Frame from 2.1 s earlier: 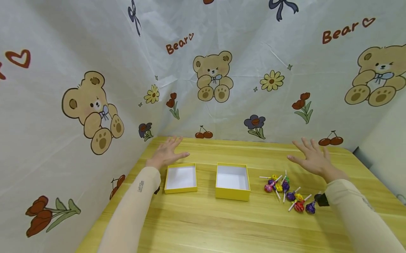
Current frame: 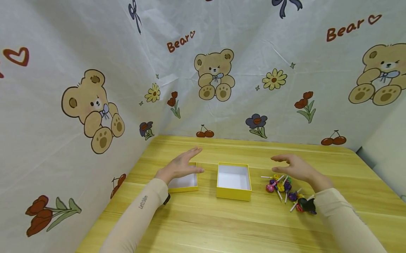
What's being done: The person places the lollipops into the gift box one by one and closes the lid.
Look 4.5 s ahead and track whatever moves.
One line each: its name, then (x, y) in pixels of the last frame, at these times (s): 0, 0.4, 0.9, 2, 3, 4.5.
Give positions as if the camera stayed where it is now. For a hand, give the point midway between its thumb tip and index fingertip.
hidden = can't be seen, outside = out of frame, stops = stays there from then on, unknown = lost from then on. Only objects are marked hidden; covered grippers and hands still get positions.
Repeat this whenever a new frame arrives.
left hand: (205, 159) (207, 161) (210, 163) (219, 171) (222, 174) (224, 179)
right hand: (275, 164) (272, 168) (271, 175) (275, 186) (266, 190) (264, 186)

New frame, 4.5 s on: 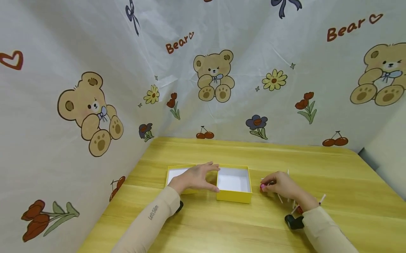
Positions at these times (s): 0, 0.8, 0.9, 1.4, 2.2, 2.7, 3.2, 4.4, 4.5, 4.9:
pink lollipop: (263, 187) (263, 177) (262, 175) (258, 171) (252, 170) (243, 173) (234, 178) (226, 185) (225, 185) (230, 190)
right hand: (265, 188) (263, 177) (263, 176) (260, 172) (254, 171) (245, 174) (236, 179) (228, 186) stops

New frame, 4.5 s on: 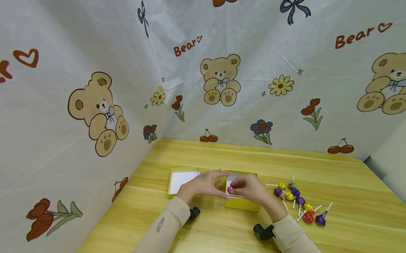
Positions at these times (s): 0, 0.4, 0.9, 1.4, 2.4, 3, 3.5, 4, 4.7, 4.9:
yellow and red lollipop: (282, 186) (282, 186) (282, 186) (282, 186) (281, 185) (281, 184) (281, 177) (279, 174) (277, 171) (276, 170)
right hand: (233, 191) (234, 190) (247, 178) (276, 172) (286, 184) (284, 184) (284, 179) (282, 175) (280, 171) (279, 171)

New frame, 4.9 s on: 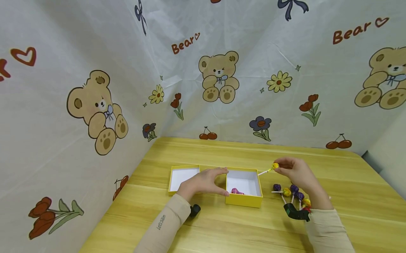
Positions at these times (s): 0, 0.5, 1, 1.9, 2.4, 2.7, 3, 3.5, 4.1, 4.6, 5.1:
yellow and red lollipop: (275, 166) (273, 165) (265, 163) (246, 167) (241, 171) (239, 175) (237, 178) (234, 185) hidden hidden (242, 193)
right hand: (278, 167) (276, 164) (267, 163) (248, 168) (244, 172) (241, 176) (239, 180) (237, 186) (235, 189) (236, 186) (255, 172)

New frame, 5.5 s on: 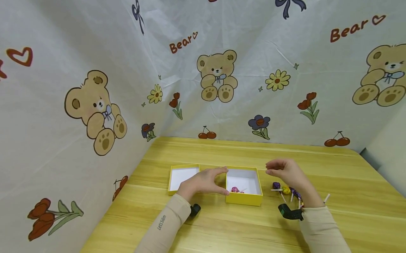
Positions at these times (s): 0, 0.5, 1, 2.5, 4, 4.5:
purple lollipop: (276, 186) (276, 186) (276, 185) (271, 176) (251, 170) (242, 175)
right hand: (269, 169) (278, 179) (280, 185) (274, 177) (254, 171) (245, 176)

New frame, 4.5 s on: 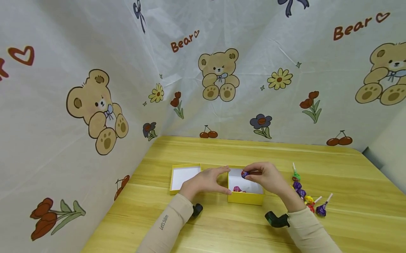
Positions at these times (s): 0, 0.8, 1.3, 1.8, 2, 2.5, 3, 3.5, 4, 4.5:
purple lollipop: (244, 174) (237, 181) (234, 183) (232, 187) stops
right hand: (247, 175) (239, 182) (236, 184) (237, 184) (239, 182) (251, 172) (278, 161) (294, 164) (301, 173) (300, 176)

